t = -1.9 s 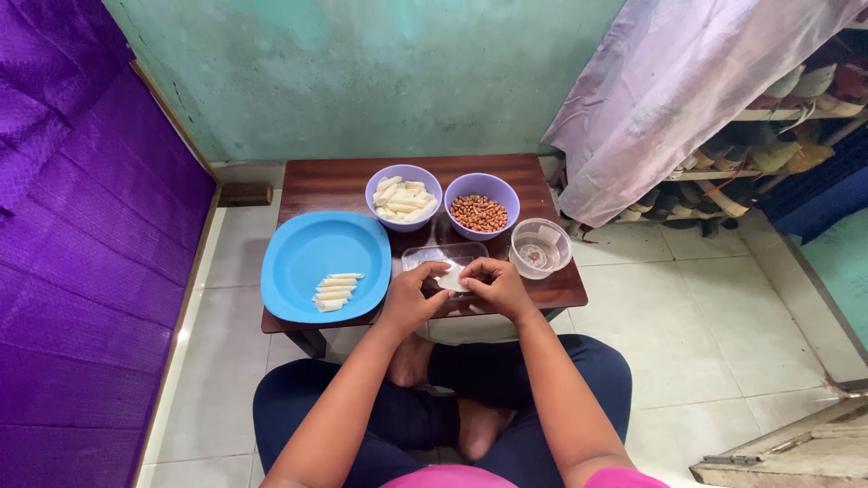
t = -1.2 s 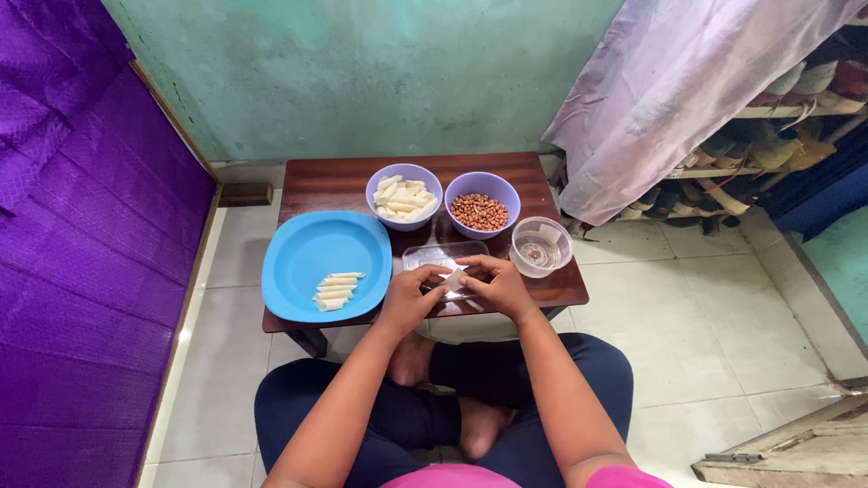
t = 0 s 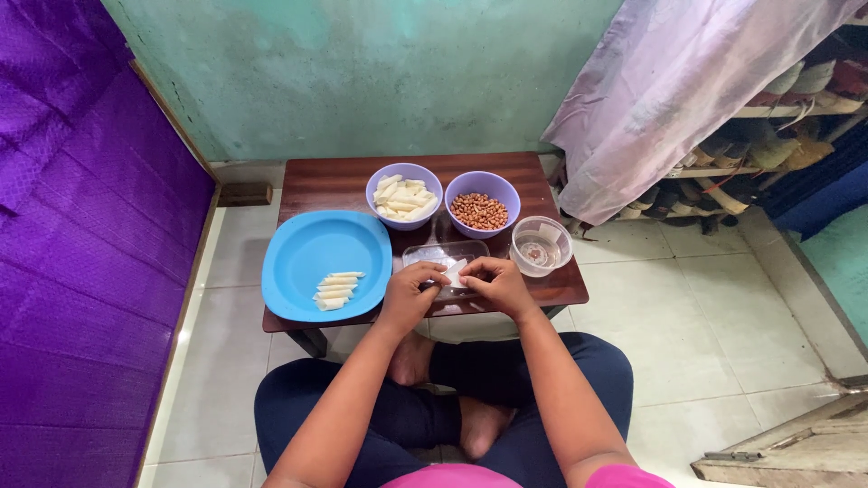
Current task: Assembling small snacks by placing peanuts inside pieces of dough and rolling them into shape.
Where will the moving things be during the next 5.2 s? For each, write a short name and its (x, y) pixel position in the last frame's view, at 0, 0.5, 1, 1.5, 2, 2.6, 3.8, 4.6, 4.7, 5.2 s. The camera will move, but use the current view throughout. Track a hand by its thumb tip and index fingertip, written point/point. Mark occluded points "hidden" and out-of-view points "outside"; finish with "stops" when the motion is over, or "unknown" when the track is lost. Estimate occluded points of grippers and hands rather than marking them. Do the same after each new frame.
left hand: (443, 285)/(447, 286) (440, 290)/(453, 281) (443, 291)/(455, 280) (447, 290)/(454, 265) (444, 290)/(453, 276) (442, 291)/(453, 278) (443, 285)/(443, 272) (446, 288)/(450, 268) stops
right hand: (464, 283)/(462, 279) (459, 283)/(457, 256) (461, 280)/(460, 276) (462, 282)/(460, 276) (466, 273)/(466, 262) (468, 279)/(459, 272) (459, 285)/(458, 272) (458, 280)/(457, 261) stops

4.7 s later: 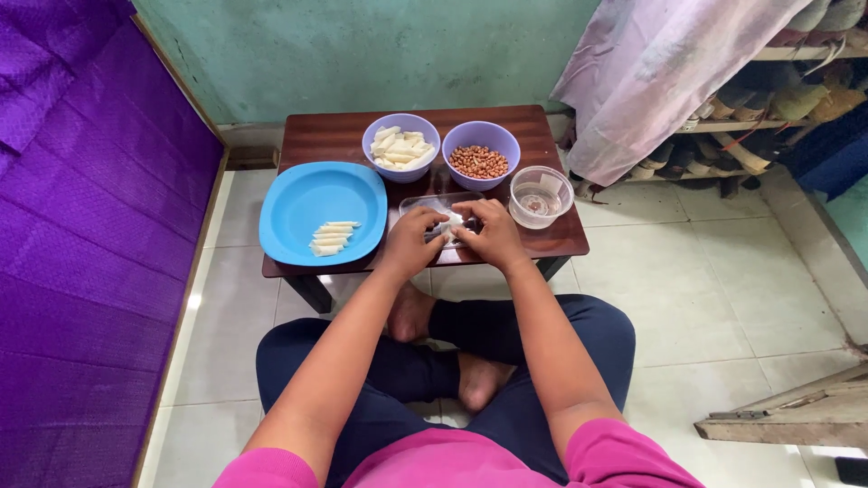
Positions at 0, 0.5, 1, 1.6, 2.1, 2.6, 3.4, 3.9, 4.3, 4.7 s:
left hand: (445, 239)/(449, 220) (445, 237)/(449, 222) (451, 232)/(456, 218) (457, 168)/(459, 170) (461, 165)/(468, 166) (463, 164)/(469, 167) (452, 183)/(460, 181) (447, 231)/(444, 217) (444, 230)/(446, 224) (447, 215)/(449, 215)
right hand: (453, 234)/(453, 210) (451, 233)/(452, 209) (483, 192)/(479, 186) (484, 171)/(480, 169) (485, 166)/(481, 171) (481, 165)/(485, 170) (467, 179)/(459, 178) (459, 212)/(455, 208) (453, 214)/(451, 209) (459, 209)/(456, 206)

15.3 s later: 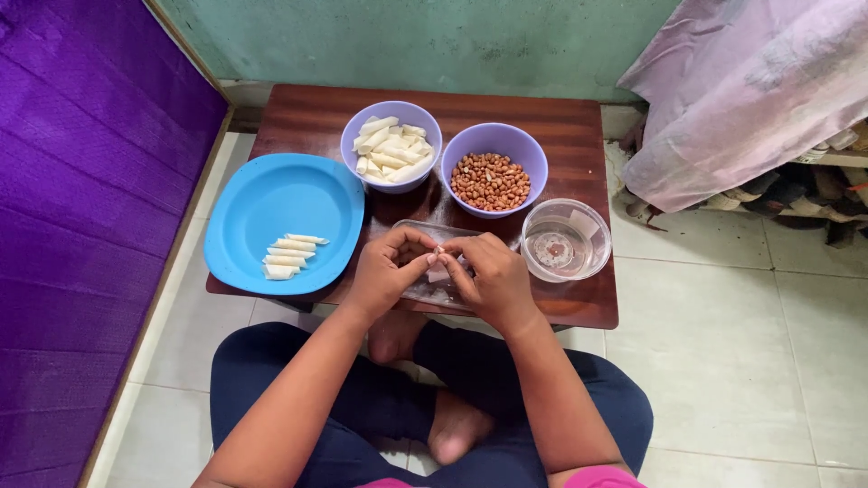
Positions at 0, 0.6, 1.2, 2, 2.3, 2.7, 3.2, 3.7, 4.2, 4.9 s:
left hand: (436, 259)/(437, 246) (438, 254)/(437, 240) (436, 257)/(432, 244) (440, 255)/(433, 254) (441, 257)/(430, 257) (443, 261)/(430, 259) (442, 265)/(427, 263) (442, 267)/(430, 260) (442, 269)/(431, 254) (443, 270)/(436, 251)

